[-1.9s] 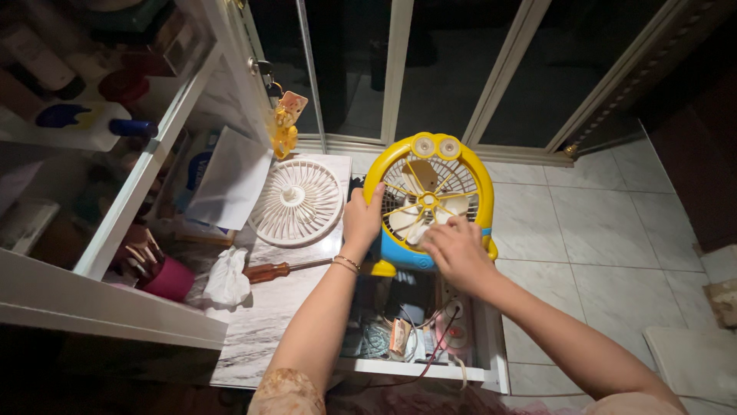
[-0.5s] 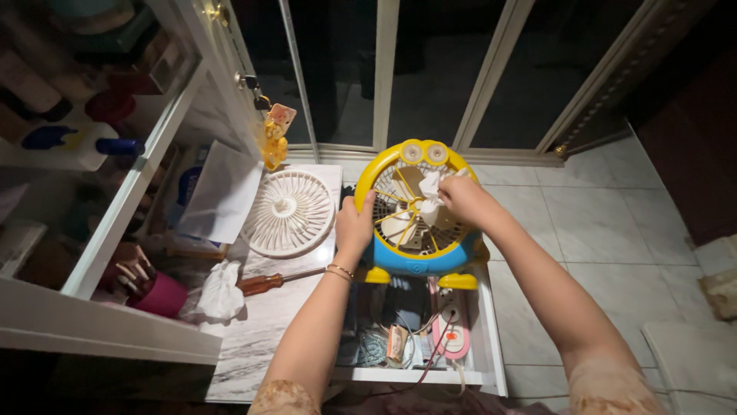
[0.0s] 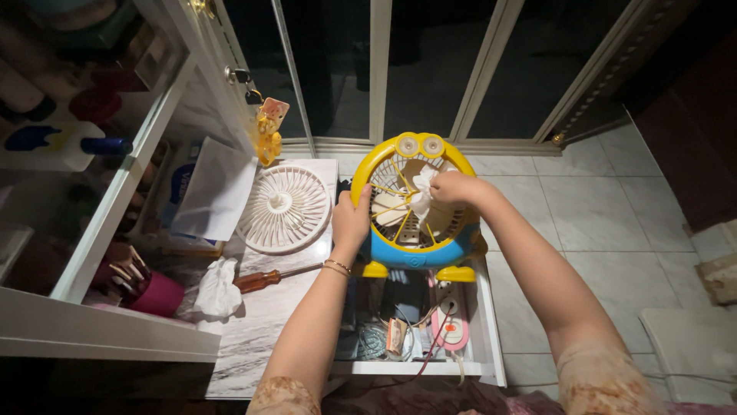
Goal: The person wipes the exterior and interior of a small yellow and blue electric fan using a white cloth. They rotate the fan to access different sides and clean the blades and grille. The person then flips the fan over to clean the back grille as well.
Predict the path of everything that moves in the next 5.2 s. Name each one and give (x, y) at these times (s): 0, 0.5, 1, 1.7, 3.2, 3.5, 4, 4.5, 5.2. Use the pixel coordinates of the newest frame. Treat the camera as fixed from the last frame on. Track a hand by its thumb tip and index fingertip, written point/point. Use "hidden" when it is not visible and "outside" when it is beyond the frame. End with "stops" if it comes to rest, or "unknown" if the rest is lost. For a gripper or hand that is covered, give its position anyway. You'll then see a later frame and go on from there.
white cleaning cloth: (423, 193) (434, 181) (427, 228) (433, 224) (423, 224) (433, 214) stops
right hand: (433, 190)/(435, 192) (451, 184)/(453, 179) (445, 220)/(446, 214) (449, 222)/(446, 206) (438, 228)/(431, 219) (437, 231)/(436, 217) (442, 233)/(440, 223) (415, 258)/(428, 217) (426, 243)/(438, 234)

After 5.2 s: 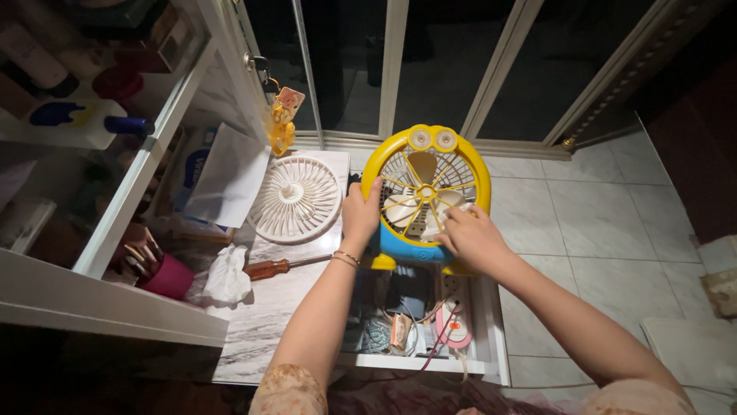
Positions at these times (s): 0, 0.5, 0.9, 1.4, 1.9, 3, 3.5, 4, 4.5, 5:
white cleaning cloth: (444, 213) (411, 204) (399, 205) (394, 207) (400, 207) (413, 208) (408, 210) (409, 216) (418, 218) (426, 215)
right hand: (436, 238)/(448, 231) (419, 209)/(419, 195) (392, 231)/(400, 218) (373, 248)/(399, 203) (379, 246)/(393, 219) (428, 233)/(421, 222) (422, 238)/(417, 227) (410, 253)/(405, 236) (410, 253)/(427, 223) (410, 255)/(413, 230)

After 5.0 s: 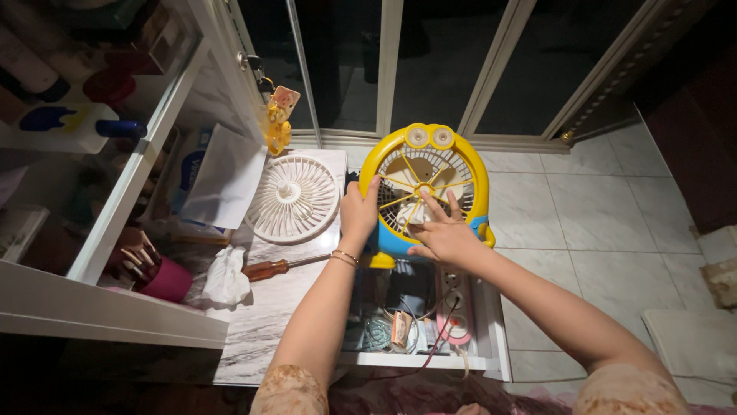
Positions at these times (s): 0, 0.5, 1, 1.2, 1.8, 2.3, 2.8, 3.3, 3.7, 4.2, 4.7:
white cleaning cloth: (424, 213) (422, 214) (428, 209) (425, 212) (428, 206) (415, 201) (399, 211) stops
right hand: (408, 253)/(411, 229) (413, 258)/(417, 229) (409, 259)/(420, 230) (411, 259)/(427, 233) (419, 239)/(423, 223) (422, 215)/(425, 187) (404, 220)/(411, 214) (394, 222)/(401, 212) (399, 221)/(401, 214) (400, 223)/(403, 220) (400, 225)/(397, 225)

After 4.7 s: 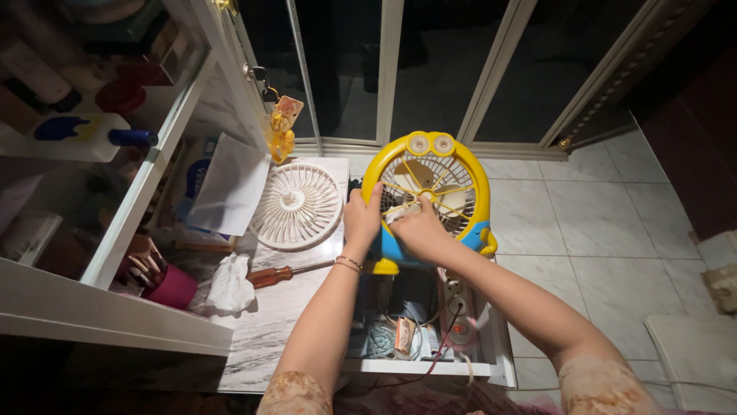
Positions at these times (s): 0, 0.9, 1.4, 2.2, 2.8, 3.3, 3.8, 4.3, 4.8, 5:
white cleaning cloth: (400, 214) (398, 210) (435, 208) (433, 213) (413, 213) (409, 220) (408, 221) (407, 222) (407, 230) (408, 233)
right hand: (404, 232)/(400, 232) (395, 225)/(398, 226) (463, 196)/(465, 190) (431, 219)/(436, 207) (430, 232)/(427, 221) (437, 234)/(434, 232) (431, 238)/(433, 238) (430, 239)/(427, 239) (423, 243)/(416, 242) (423, 246)/(413, 245)

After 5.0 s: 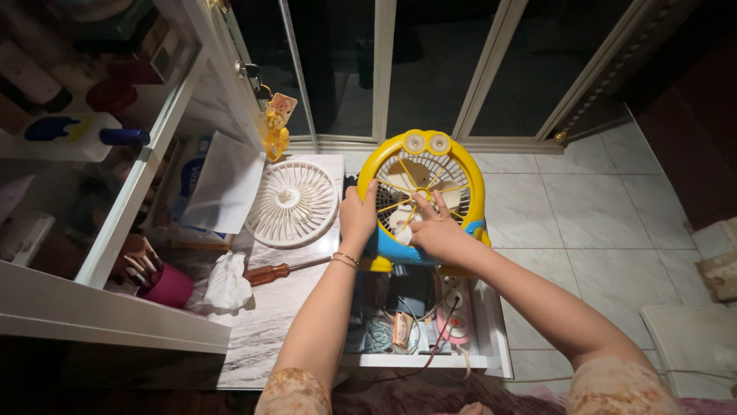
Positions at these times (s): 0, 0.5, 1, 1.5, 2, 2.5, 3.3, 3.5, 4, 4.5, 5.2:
white cleaning cloth: (403, 228) (415, 224) (423, 222) (423, 224) (421, 225) (421, 225) (417, 222) (417, 224) (435, 220) (429, 218) (437, 206)
right hand: (417, 241)/(408, 240) (432, 233)/(427, 228) (452, 203)/(451, 196) (446, 225)/(443, 213) (444, 219)/(444, 217) (439, 215)/(438, 203) (436, 215)/(436, 211) (434, 217)/(436, 213) (453, 224)/(458, 218) (443, 219)/(440, 212) (446, 209)/(441, 202)

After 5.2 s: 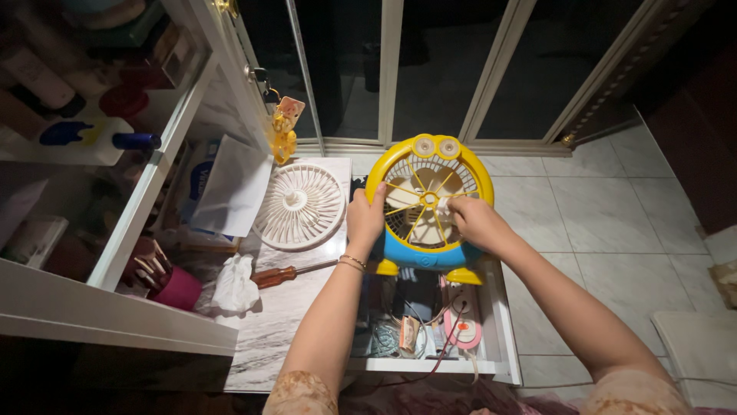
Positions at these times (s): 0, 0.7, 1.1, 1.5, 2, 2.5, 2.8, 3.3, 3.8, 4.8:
white cleaning cloth: (444, 210) (442, 212) (443, 208) (442, 213) (438, 221) (446, 216) (427, 195) (397, 186) (313, 184) (311, 179)
screwdriver with reddish-brown handle: (289, 273) (289, 273) (289, 273) (289, 273) (289, 273) (289, 273) (289, 273) (289, 273) (289, 273) (389, 202)
right hand: (454, 213)/(449, 206) (444, 221)/(443, 207) (452, 232)/(437, 218) (450, 230)/(438, 217) (450, 229)/(442, 215) (449, 215)/(451, 208) (438, 188)/(437, 180) (410, 194)/(406, 186) (334, 221)/(324, 203) (378, 211)/(378, 191)

